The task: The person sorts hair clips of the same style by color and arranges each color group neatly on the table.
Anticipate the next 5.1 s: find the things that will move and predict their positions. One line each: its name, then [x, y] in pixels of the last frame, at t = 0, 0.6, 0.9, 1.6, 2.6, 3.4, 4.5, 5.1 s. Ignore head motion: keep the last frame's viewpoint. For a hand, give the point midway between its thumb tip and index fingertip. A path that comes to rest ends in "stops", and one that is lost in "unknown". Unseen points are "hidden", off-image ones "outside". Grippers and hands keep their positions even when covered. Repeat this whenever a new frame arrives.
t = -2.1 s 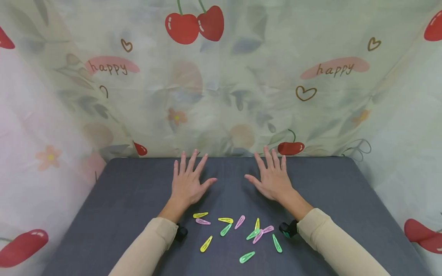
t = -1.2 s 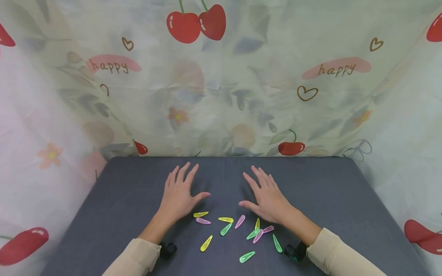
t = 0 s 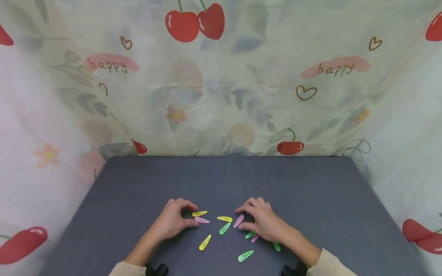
pink hair clip: [239, 221] [239, 222] [238, 223] [240, 216] [272, 184] [280, 170] stops
pink hair clip: [202, 220] [202, 220] [202, 221] [202, 221] [202, 220] [202, 220] [204, 221] [202, 201]
left hand: [200, 215] [200, 217] [200, 217] [200, 218] [200, 218] [200, 218] [202, 219] [205, 201]
right hand: [237, 217] [239, 219] [240, 220] [239, 214] [268, 179] [277, 165] stops

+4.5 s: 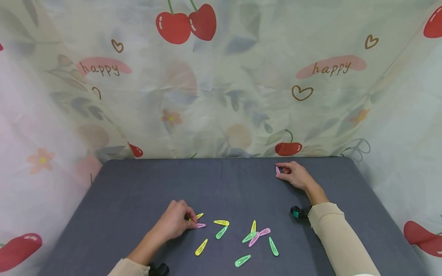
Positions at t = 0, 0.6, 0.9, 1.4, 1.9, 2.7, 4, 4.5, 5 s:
pink hair clip: [200, 225] [198, 205] [208, 194] [235, 179] [250, 175] [264, 172] stops
left hand: [198, 223] [201, 204] [211, 194] [237, 176] [250, 170] [264, 165] [267, 165] [269, 169] unknown

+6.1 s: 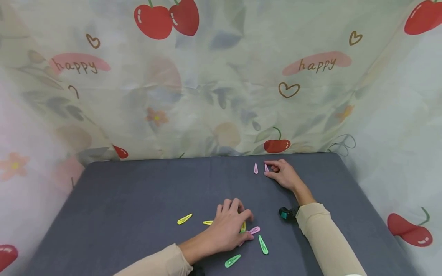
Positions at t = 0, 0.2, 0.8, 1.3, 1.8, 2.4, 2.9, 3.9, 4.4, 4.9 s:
pink hair clip: [254, 231] [254, 231] [258, 233] [256, 223] [252, 225] [238, 209] [245, 200] [244, 169] stops
left hand: [253, 226] [252, 228] [254, 230] [255, 219] [250, 218] [239, 201] [246, 191] [246, 163] [244, 164] [244, 160]

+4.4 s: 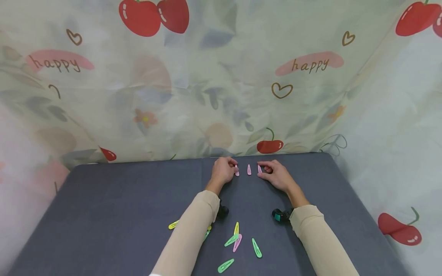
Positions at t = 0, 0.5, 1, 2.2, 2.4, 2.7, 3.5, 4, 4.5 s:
pink hair clip: [237, 244] [237, 244] [237, 244] [237, 244] [237, 244] [239, 243] [236, 228] [235, 220] [231, 212]
left hand: [237, 165] [237, 161] [236, 161] [242, 231] [241, 237] [240, 240] [244, 228] [236, 214] [230, 208]

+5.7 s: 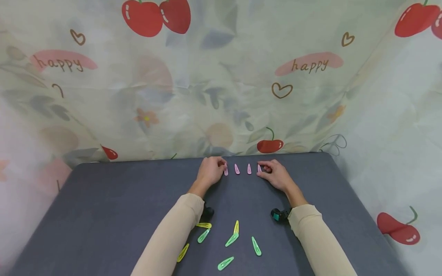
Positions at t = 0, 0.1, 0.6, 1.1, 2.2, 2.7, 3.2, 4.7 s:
left hand: [226, 164] [226, 163] [225, 164] [225, 163] [215, 156] [209, 162] [207, 192] [203, 233]
right hand: [257, 168] [257, 167] [257, 168] [257, 166] [262, 162] [254, 173] [250, 197] [251, 241]

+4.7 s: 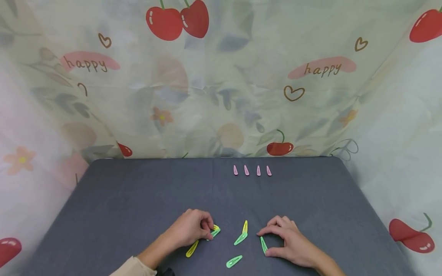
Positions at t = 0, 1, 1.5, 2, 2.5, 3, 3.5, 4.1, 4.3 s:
green hair clip: [264, 245] [267, 240] [272, 220] [274, 193] [273, 187] stops
green hair clip: [214, 233] [217, 237] [214, 232] [216, 237] [216, 237] [216, 238] [218, 235] [238, 192] [245, 188]
left hand: [212, 230] [213, 232] [218, 226] [220, 234] [220, 234] [220, 234] [222, 230] [242, 188] [247, 185]
right hand: [260, 241] [262, 231] [268, 213] [271, 188] [270, 182] stops

